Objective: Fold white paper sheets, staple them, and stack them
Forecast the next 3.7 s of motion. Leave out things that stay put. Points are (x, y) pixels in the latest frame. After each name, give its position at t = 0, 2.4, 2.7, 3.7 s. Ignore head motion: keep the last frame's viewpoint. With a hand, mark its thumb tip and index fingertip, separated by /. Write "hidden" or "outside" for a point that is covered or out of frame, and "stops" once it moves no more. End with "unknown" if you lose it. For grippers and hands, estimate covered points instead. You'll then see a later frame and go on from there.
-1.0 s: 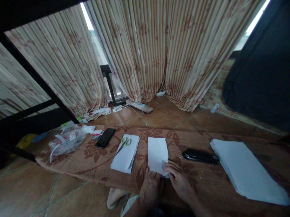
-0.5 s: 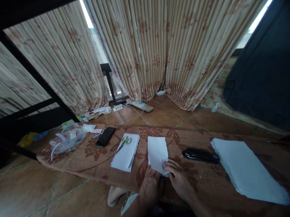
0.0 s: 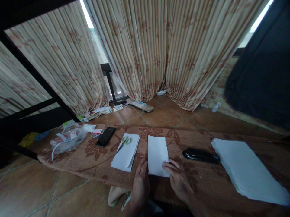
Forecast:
small stack of white paper sheets: (158, 156) (155, 146) (155, 146) (158, 155)
white paper sheet: (126, 153) (154, 153) (156, 155) (157, 154)
left hand: (144, 174)/(148, 161) (166, 172)/(167, 163) (163, 173)/(167, 167) (154, 168)/(149, 153)
right hand: (173, 174)/(161, 169) (167, 169)/(161, 166) (170, 171)/(165, 170) (172, 173)/(163, 169)

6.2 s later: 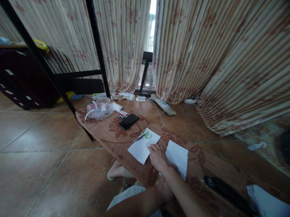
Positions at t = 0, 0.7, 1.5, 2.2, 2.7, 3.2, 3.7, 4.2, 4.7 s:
small stack of white paper sheets: (178, 159) (178, 159) (178, 159) (178, 159) (178, 159) (178, 159) (175, 164) (176, 164) (192, 163)
white paper sheet: (144, 146) (146, 148) (176, 163) (176, 162) (177, 162) (176, 162) (175, 164) hidden hidden
left hand: (178, 187)/(182, 174) (179, 186)/(184, 174) (176, 181)/(185, 175) (175, 181)/(184, 174) (176, 179)/(183, 175) (177, 179)/(183, 177) (161, 155)/(161, 151) (173, 157)/(172, 155) (192, 163)/(186, 157)
right hand: (151, 153)/(147, 149) (156, 151)/(150, 147) (184, 177)/(180, 169) (187, 178)/(181, 165) (184, 175)/(178, 168) (187, 177)/(178, 170) (188, 176)/(179, 170) (188, 178)/(179, 169) (204, 172)/(193, 164)

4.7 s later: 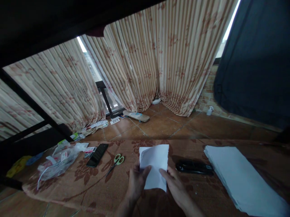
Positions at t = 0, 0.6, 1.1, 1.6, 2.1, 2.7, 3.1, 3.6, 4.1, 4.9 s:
small stack of white paper sheets: (154, 166) (156, 169) (162, 170) (160, 179) (166, 184) (167, 186) (166, 187) (167, 188) (170, 187) (174, 185)
left hand: (150, 167)/(148, 163) (156, 175)/(157, 172) (160, 179)/(160, 171) (163, 181)/(162, 180) (166, 184)/(167, 185) (167, 187)/(168, 186) (167, 187)/(168, 185) (168, 188)/(169, 188) unknown
right hand: (161, 168)/(157, 165) (164, 175)/(158, 172) (167, 178)/(162, 176) (170, 188)/(164, 184) (176, 183)/(172, 183) (176, 179)/(172, 180) (174, 177)/(170, 174) (175, 177)/(171, 177) (193, 158)/(191, 156) (185, 152)/(182, 152)

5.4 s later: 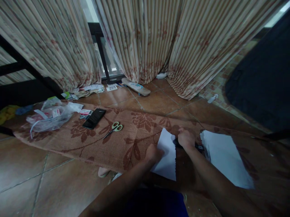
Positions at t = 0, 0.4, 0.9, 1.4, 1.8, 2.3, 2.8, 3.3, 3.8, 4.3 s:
small stack of white paper sheets: (166, 155) (165, 152) (163, 146) (165, 140) (168, 139) (168, 140) (168, 140) (166, 139) (166, 146) (224, 151)
left hand: (162, 154)/(161, 153) (161, 152)/(160, 155) (164, 150)/(163, 149) (164, 155)/(163, 156) (164, 153)/(163, 153) (164, 153)/(162, 153) (165, 153)/(162, 152) (165, 153)/(164, 151) (171, 166)/(169, 162) (172, 175)/(169, 173)
right hand: (180, 134)/(177, 132) (199, 138)/(197, 136) (173, 157)/(170, 162) (181, 151)/(178, 151) (192, 133)/(188, 132) (182, 131)/(179, 132) (182, 133)/(179, 132) (203, 129)/(198, 127) (179, 161)/(174, 164) (245, 169)/(237, 168)

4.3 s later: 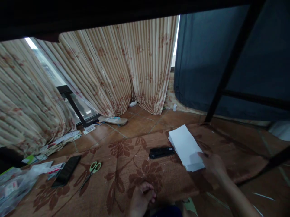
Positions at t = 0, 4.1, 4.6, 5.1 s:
small stack of white paper sheets: (186, 145) (183, 149) stops
right hand: (200, 152)/(199, 154) (201, 153)/(204, 154) (202, 154)/(204, 152) (151, 166)/(149, 164)

